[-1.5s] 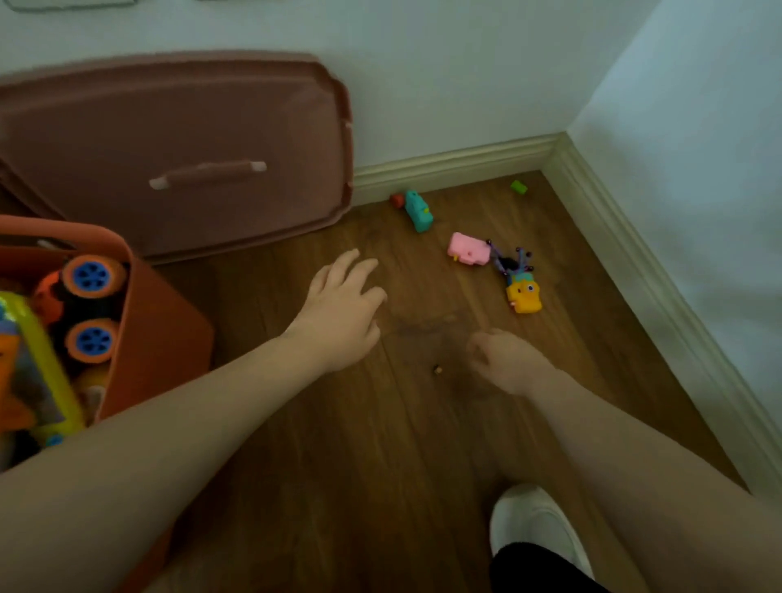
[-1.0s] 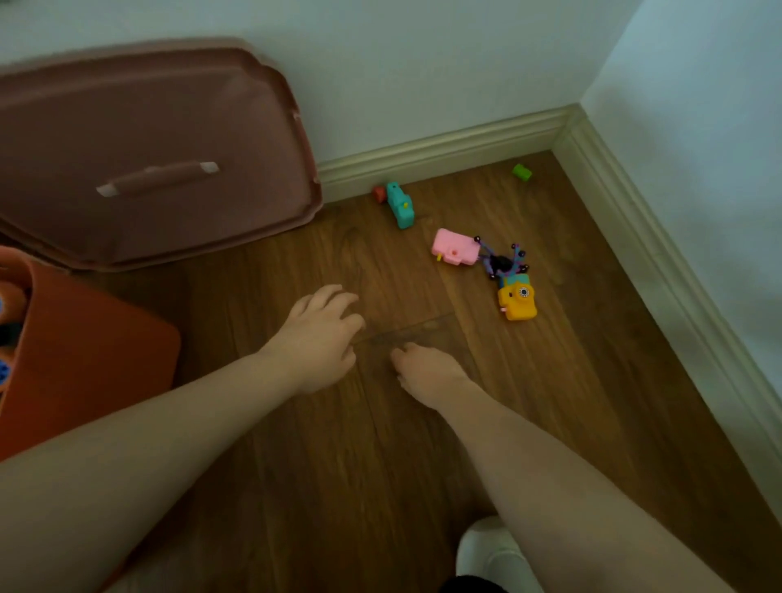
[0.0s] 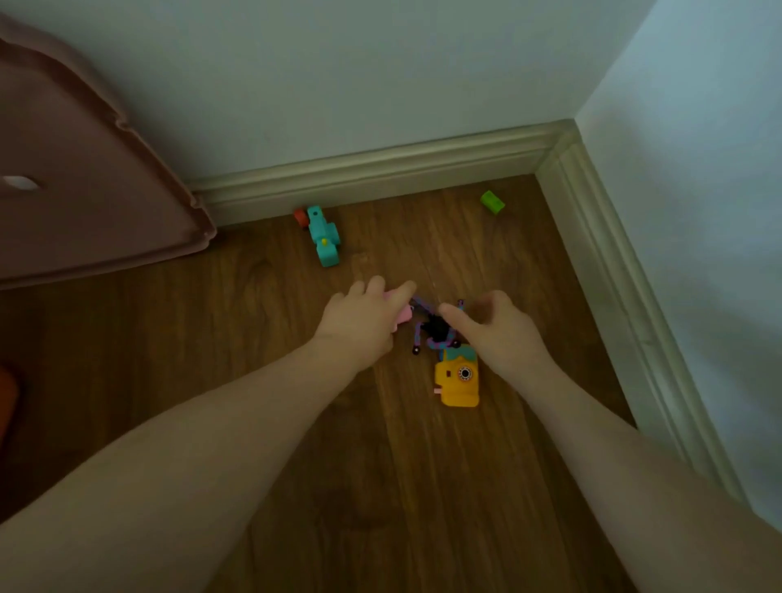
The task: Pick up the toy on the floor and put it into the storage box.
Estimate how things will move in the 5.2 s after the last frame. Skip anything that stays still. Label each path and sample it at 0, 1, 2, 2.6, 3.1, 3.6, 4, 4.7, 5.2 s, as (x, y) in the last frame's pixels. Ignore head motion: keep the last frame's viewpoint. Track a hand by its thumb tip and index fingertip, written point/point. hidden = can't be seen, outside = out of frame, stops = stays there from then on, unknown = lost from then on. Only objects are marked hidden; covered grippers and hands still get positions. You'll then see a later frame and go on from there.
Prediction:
pink animal block toy: (401, 311) outside outside hidden hidden hidden hidden hidden hidden
purple and black jointed spinner toy: (437, 328) outside outside hidden hidden hidden hidden hidden hidden
yellow animal block toy: (458, 379) (458, 379) (458, 379) (458, 379) (458, 379) (458, 379) (446, 362) (464, 356) (329, 412)
teal block toy: (324, 236) (324, 236) (324, 236) (324, 236) (324, 236) (324, 236) (324, 236) (303, 264) (204, 381)
left hand: (390, 328)/(413, 269) outside outside outside outside (237, 425)/(271, 372) (288, 345)/(312, 286) (316, 304)/(343, 276) (212, 417)/(231, 395)
right hand: (442, 303)/(476, 297) outside outside outside (121, 456)/(185, 390) (469, 405)/(474, 348) (429, 382)/(442, 334) (446, 334)/(440, 307) (306, 391)/(300, 361)

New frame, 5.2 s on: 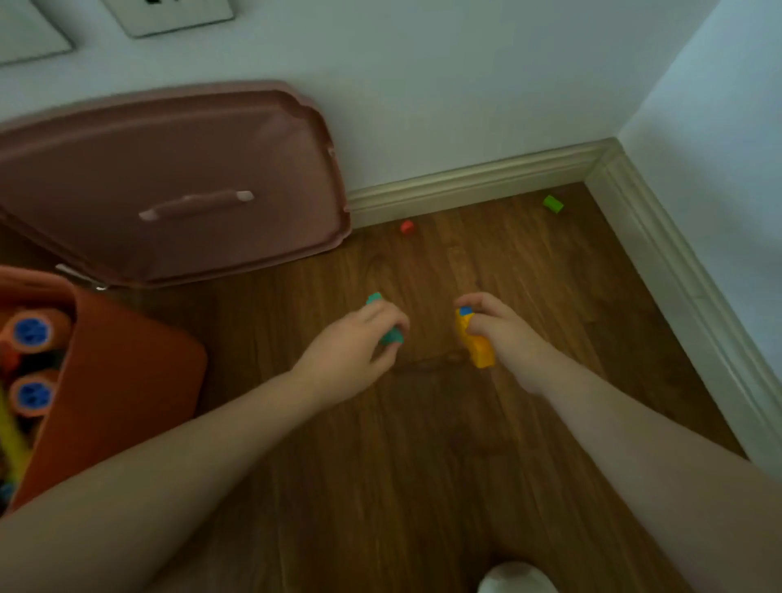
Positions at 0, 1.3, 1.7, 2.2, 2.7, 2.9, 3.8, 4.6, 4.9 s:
yellow animal block toy: (475, 339) outside outside stops
teal block toy: (385, 320) outside hidden hidden hidden hidden hidden hidden hidden
small red toy piece: (407, 226) (407, 226) (407, 226) (407, 226) (407, 226) (407, 226) (429, 243) (414, 260) (372, 280)
small green block: (553, 204) (553, 204) (553, 204) (553, 204) (553, 204) (553, 204) (514, 238) (440, 267) (420, 274)
left hand: (399, 341)/(408, 327) outside outside (244, 378)/(281, 341) (414, 281)/(426, 240) (418, 257)/(429, 217) (424, 251)/(413, 249) (402, 269)/(410, 269) (376, 291)/(391, 260)
right hand: (457, 325)/(448, 307) outside outside (353, 299)/(367, 284) (555, 251)/(556, 239) (554, 223)/(556, 214) (532, 239)/(513, 218) (442, 268)/(440, 248) (416, 267)/(413, 261)

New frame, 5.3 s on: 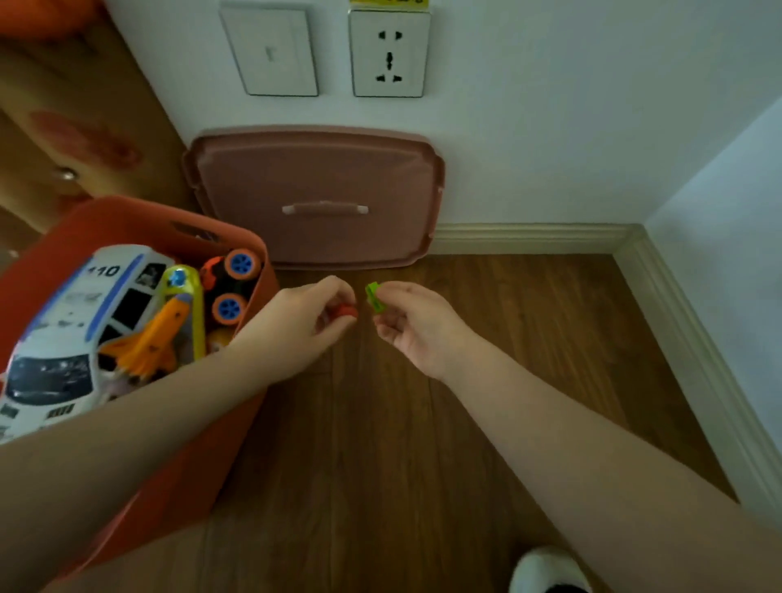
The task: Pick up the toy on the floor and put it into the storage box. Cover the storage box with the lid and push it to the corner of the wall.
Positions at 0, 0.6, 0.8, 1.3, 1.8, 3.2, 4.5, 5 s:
small red toy piece: (345, 312) outside outside outside outside outside outside hidden
small green block: (374, 297) (156, 354) (142, 389) (142, 389) (142, 389) hidden hidden hidden
pink box lid: (320, 199) (320, 199) (320, 199) (320, 199) (325, 195) (309, 237) (288, 323) (274, 366)
orange storage box: (128, 367) (128, 367) (128, 367) (128, 367) (167, 378) (252, 405) (263, 441) (263, 441)
left hand: (352, 316)/(356, 300) (93, 397)/(75, 414) (45, 412)/(77, 418) (183, 276)/(220, 222) (234, 231)/(268, 221) (276, 367)/(324, 358) (155, 238)/(153, 229) (67, 286)/(76, 264)
right hand: (373, 293)/(371, 290) (160, 360)/(149, 351) (175, 379)/(162, 387) (283, 224)/(283, 180) (323, 164)/(324, 117) (351, 246)/(344, 228) (403, 281)/(409, 298) (399, 320)/(403, 327)

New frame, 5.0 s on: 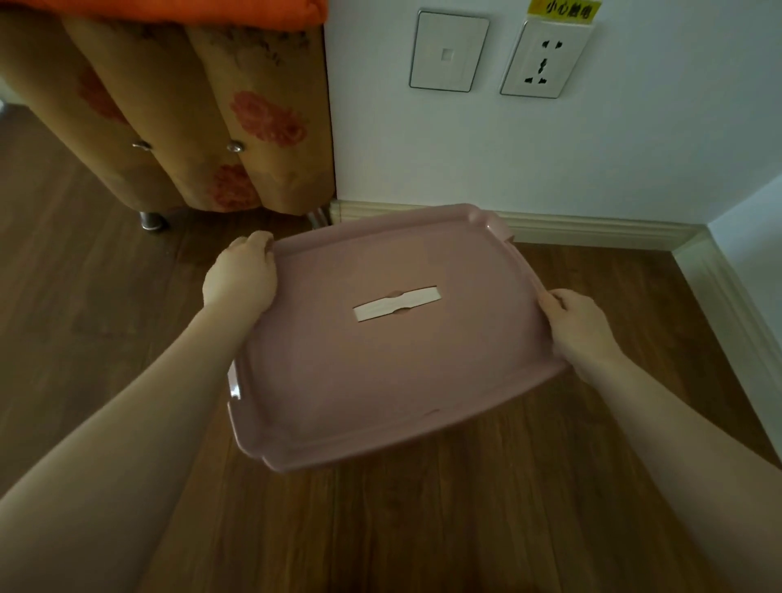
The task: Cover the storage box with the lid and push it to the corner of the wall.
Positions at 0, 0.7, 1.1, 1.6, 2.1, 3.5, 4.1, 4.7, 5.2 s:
pink box lid: (397, 328) (397, 335) (401, 339) (397, 331) (396, 326) (396, 328) (405, 325) (608, 313) (623, 307)
orange storage box: (397, 389) (397, 389) (397, 389) (397, 389) hidden hidden (428, 427) (569, 411) (567, 404)
left hand: (270, 243)/(266, 225) (238, 323)/(233, 328) (249, 329)/(221, 321) (250, 325)/(237, 328) (246, 328)/(216, 300) (281, 337)/(256, 340) (289, 331)/(265, 353) (519, 271)/(474, 274) (501, 250)/(484, 253)
right hand: (542, 289)/(533, 297) (540, 315)/(543, 333) (560, 318)/(563, 322) (538, 310)/(537, 306) (552, 313)/(546, 293) (515, 319)/(582, 279) (507, 276)/(507, 299) (723, 313)/(716, 333) (770, 325)/(751, 331)

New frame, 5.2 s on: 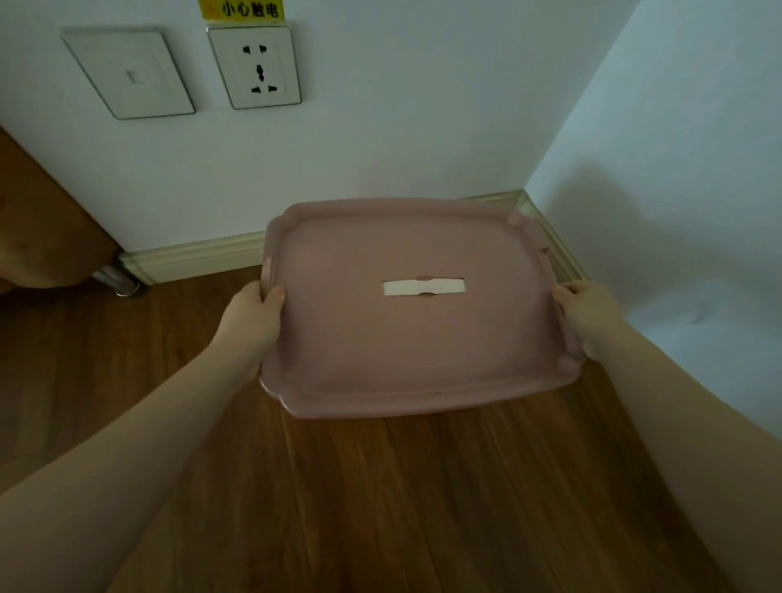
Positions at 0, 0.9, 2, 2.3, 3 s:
pink box lid: (423, 303) (423, 292) (478, 231) (503, 206) (519, 201)
orange storage box: (408, 410) (407, 395) (460, 327) (483, 299) (491, 295)
left hand: (276, 280)/(274, 283) (291, 263)/(304, 282) (412, 294)/(391, 284) (443, 265)/(422, 256) (464, 259)/(433, 250)
right hand: (555, 285)/(547, 292) (557, 270)/(583, 281) (535, 279)/(540, 282) (563, 252)/(563, 259) (563, 234)/(560, 258)

